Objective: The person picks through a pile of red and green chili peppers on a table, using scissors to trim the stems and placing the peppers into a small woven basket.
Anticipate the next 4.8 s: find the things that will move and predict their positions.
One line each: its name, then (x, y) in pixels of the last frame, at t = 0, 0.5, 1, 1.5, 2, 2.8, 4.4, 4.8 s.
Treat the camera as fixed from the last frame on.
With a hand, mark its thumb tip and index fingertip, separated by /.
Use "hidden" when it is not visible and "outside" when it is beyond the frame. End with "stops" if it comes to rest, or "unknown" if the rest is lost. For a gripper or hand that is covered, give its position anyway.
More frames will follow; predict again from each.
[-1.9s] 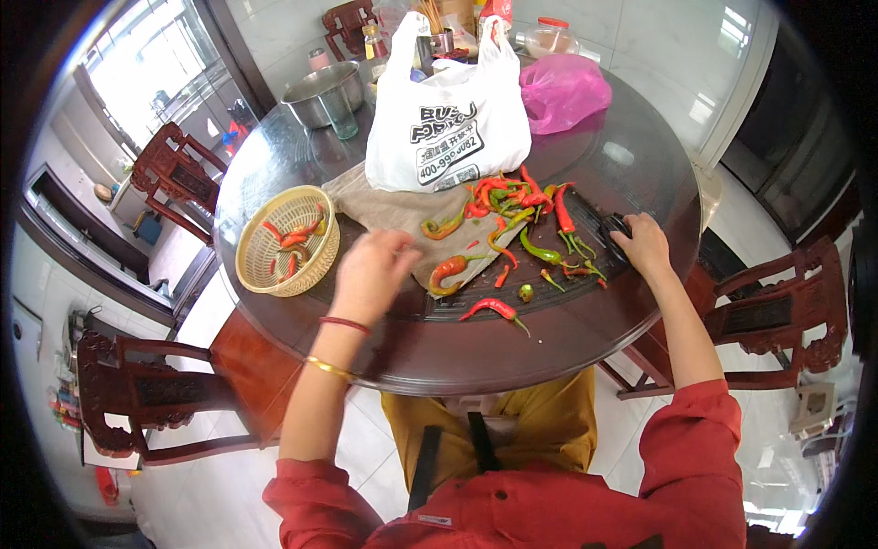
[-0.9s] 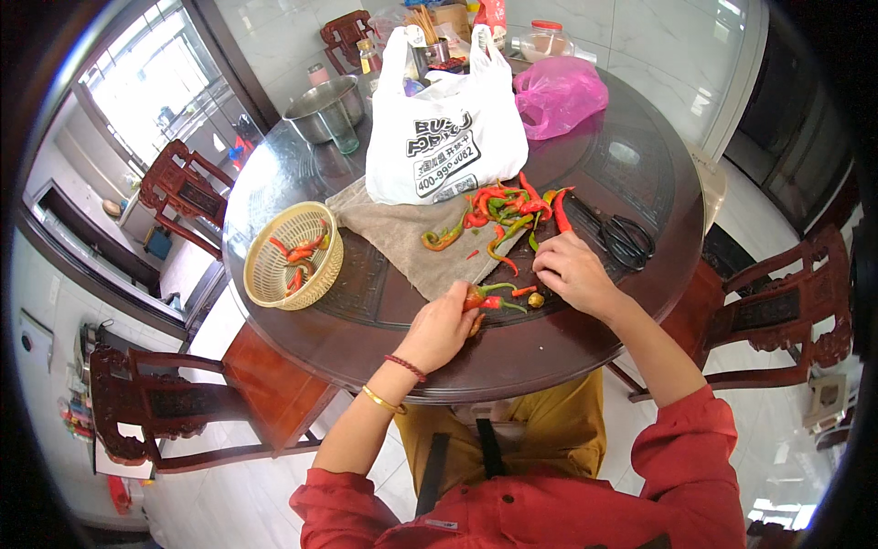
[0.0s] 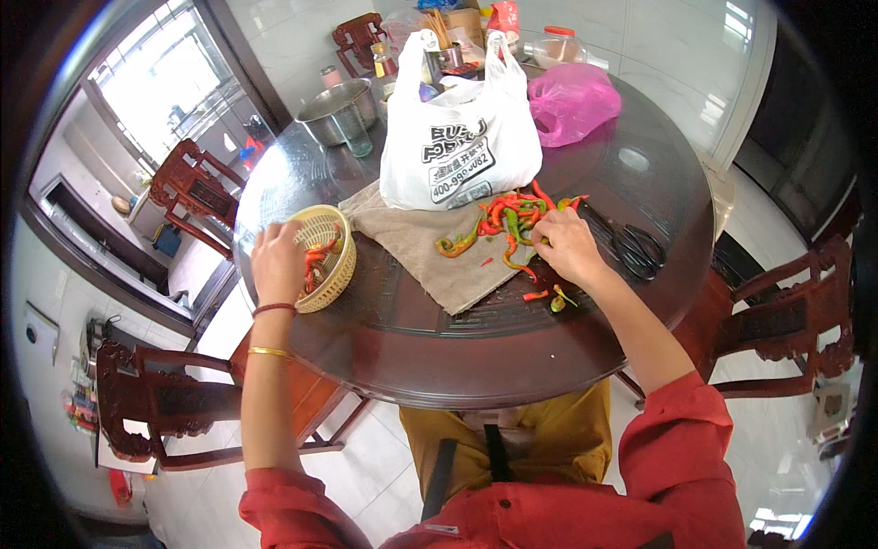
black scissors: (628, 244) (628, 244) (628, 244) (628, 244) (629, 244) (633, 271) (631, 245) (623, 238)
orange-red chili: hidden hidden (497, 229) (498, 268) (511, 274) (499, 278) (506, 277) (505, 273)
left hand: (295, 242)/(298, 230) (491, 221)/(500, 212) (478, 221)/(484, 210) (486, 252)/(489, 241) (503, 260)/(507, 251) (490, 264)/(503, 264) (496, 280)/(502, 265) (499, 280)/(504, 268)
right hand: (538, 244)/(540, 240) (570, 256)/(573, 254) (552, 244)/(555, 232) (513, 264)/(499, 258) (642, 240)/(640, 224) (632, 295)/(641, 258) (635, 260)/(647, 244) (624, 240)/(632, 235)

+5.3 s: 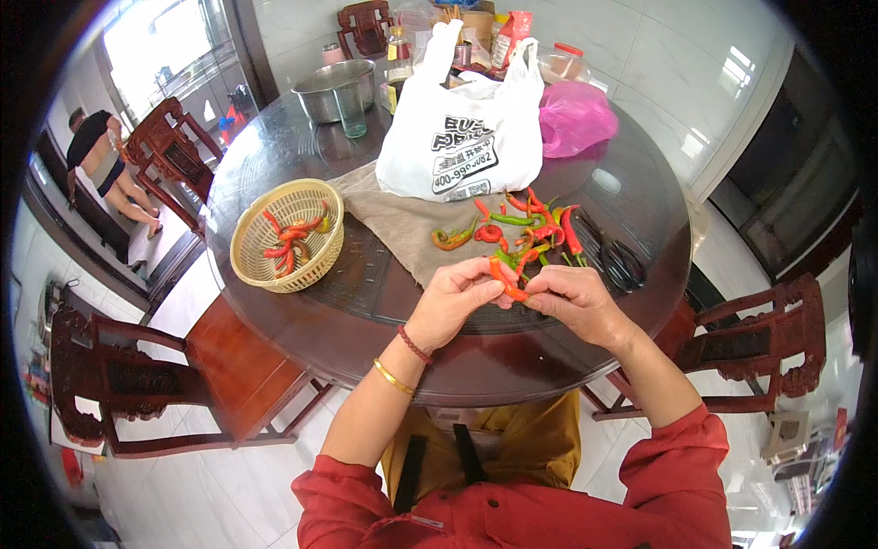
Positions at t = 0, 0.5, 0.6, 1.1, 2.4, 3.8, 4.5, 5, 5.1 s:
black scissors: (613, 259) (613, 259) (613, 259) (613, 259) (579, 342) (609, 256) stops
orange-red chili with green shoulder: hidden hidden hidden hidden hidden (290, 232) (314, 191) (398, 224) (412, 233)
orange-red chili: (505, 280) (509, 283) (510, 284) (512, 276) (489, 256) hidden hidden hidden hidden
left hand: (502, 285)/(512, 278) (505, 293)/(514, 284) (507, 292)/(513, 281) (499, 281)/(504, 270) (481, 266)/(475, 256) (273, 233)/(271, 228) (309, 205)/(305, 200) (389, 226)/(402, 217) (403, 233)/(418, 225)
right hand: (531, 302)/(532, 296) (530, 305)/(524, 308) (531, 302)/(526, 305) (541, 259)/(546, 260) (568, 372)/(574, 334) (611, 268)/(623, 251) (607, 269)/(618, 253) stops

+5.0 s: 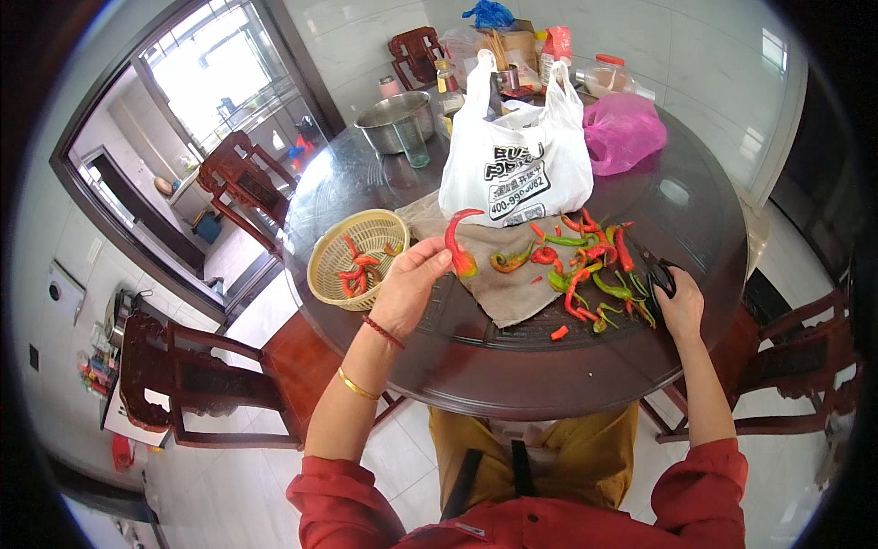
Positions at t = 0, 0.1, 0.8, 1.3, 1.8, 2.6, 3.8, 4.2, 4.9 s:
black scissors: (657, 274) (657, 274) (654, 274) (663, 337) (621, 380) (681, 301) (682, 289) stops
orange-red chili with green shoulder: (457, 250) (470, 258) (530, 288) (561, 301) (558, 302) (538, 304) (520, 285) (526, 299) (540, 315)
left hand: (448, 252)/(461, 244) (460, 258)/(475, 250) (530, 291)/(536, 287) (543, 309)/(547, 295) (562, 311)/(564, 303) (534, 309)/(542, 291) (512, 286)/(518, 280) (516, 296)/(524, 292) (534, 309)/(547, 305)
right hand: (659, 287)/(671, 269) (659, 287)/(672, 269) (656, 288)/(667, 271) (654, 346)/(671, 313) (609, 402)/(623, 365) (680, 314)/(693, 305) (538, 461)/(541, 454) (533, 462)/(535, 456) (553, 318)/(547, 320)

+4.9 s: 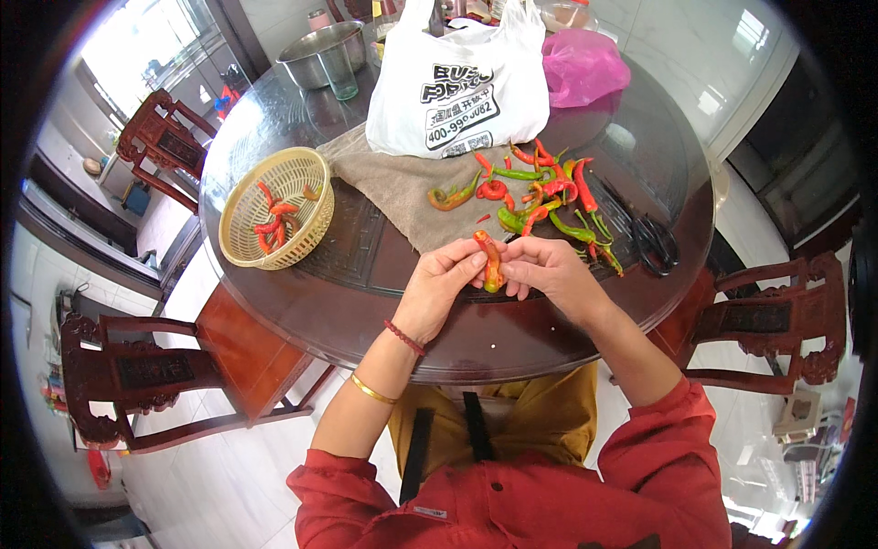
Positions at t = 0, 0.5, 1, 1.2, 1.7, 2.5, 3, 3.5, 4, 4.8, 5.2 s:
orange-red chili with green shoulder: (490, 261) (491, 249) (489, 256) (489, 262) (495, 281) (409, 224) hidden hidden hidden hidden hidden
hooked green-orange chili: (453, 198) (453, 198) (453, 198) (453, 198) (453, 198) (453, 198) (453, 198) (461, 203) (486, 211) hidden hidden
stubby curled red chili: hidden hidden hidden hidden hidden hidden hidden hidden (561, 189) (511, 226) (499, 217)
left hand: (483, 255)/(498, 249) (486, 260)/(482, 249) (483, 270)/(483, 263) (488, 274)/(480, 276) (486, 281)/(487, 286) (391, 233)/(391, 229) (391, 228)/(388, 217) (446, 216)/(441, 208) (472, 219)/(463, 214) (501, 229)/(515, 208) (499, 227)/(502, 215)
right hand: (507, 265)/(499, 267) (499, 267)/(502, 259) (494, 274)/(501, 265) (498, 278)/(504, 270) (511, 273)/(512, 276) (538, 265)/(527, 263) (593, 232)/(591, 227) (570, 241)/(564, 229) (565, 194)/(564, 177) (512, 236)/(506, 263) (513, 225)/(503, 245)

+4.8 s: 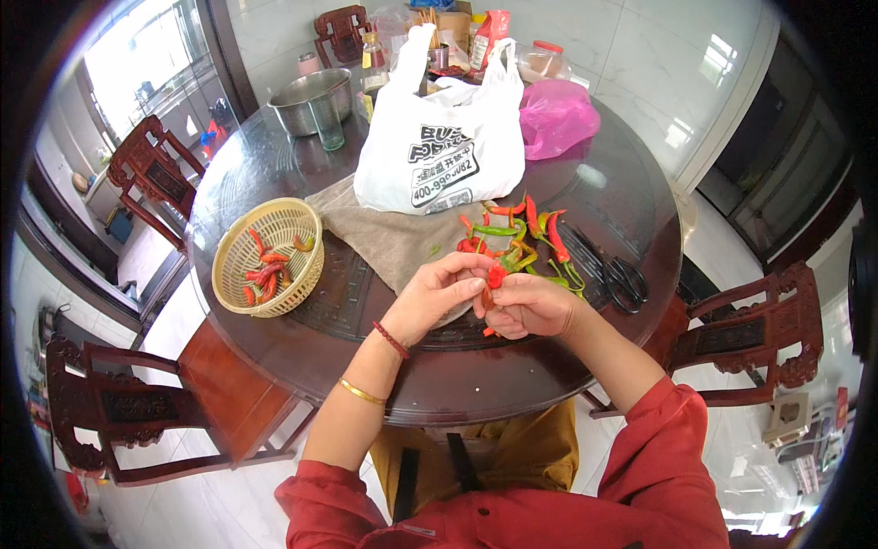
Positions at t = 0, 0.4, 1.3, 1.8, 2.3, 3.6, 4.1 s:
hooked green-orange chili: hidden hidden hidden (449, 279) (450, 318) (365, 224) (365, 224)
stubby curled red chili: (494, 280) (482, 271) (510, 261) (602, 224) stops
left hand: (484, 282)/(496, 261) (482, 280)/(484, 268) (474, 277)/(474, 267) (455, 286)/(447, 268) (449, 298)/(445, 295) (443, 268)/(441, 256) (380, 250)/(362, 249)
right hand: (494, 288)/(488, 313) (494, 277)/(485, 295) (539, 242)/(526, 236) (606, 227)/(608, 214) (508, 250)/(508, 243) (508, 255)/(509, 251) (418, 251)/(419, 223)

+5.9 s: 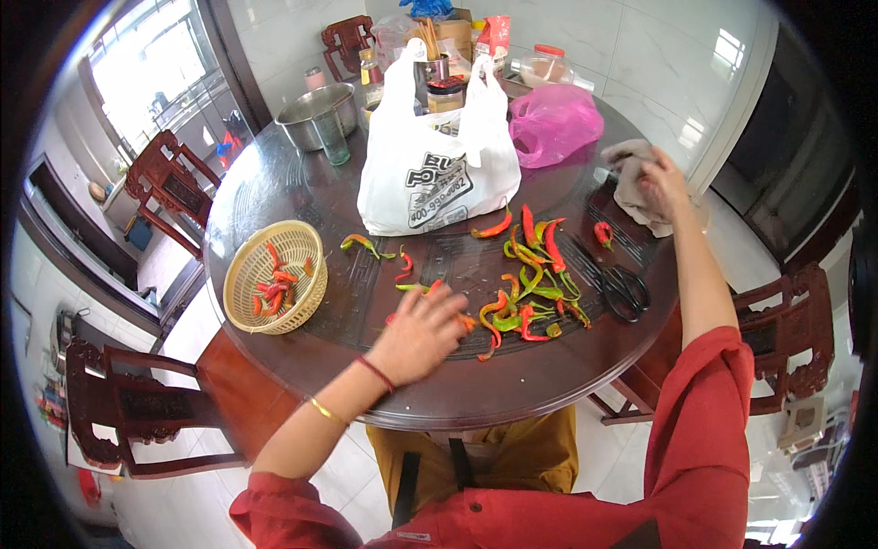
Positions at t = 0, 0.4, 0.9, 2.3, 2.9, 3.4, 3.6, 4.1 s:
black scissors: (616, 285) (616, 285) (616, 285) (616, 285) (608, 283) (605, 314) (556, 339) (538, 334)
long red chili with brownish end: (494, 228) (499, 221) (505, 297) (447, 276) (445, 270) (449, 269) (455, 273) (455, 286)
left hand: (460, 349)/(464, 334) (487, 225)/(481, 221) (489, 295)/(492, 279) (444, 286)/(440, 270) (441, 280)/(432, 271) (442, 281)/(431, 274) (452, 283)/(441, 276) (459, 293)/(450, 289)
right hand: (648, 160)/(652, 145) (620, 263)/(627, 262) (505, 274)/(521, 292) (552, 274)/(556, 260) (623, 300)/(630, 278) (588, 334)/(587, 309) (542, 362)/(546, 326) (530, 352)/(545, 339)

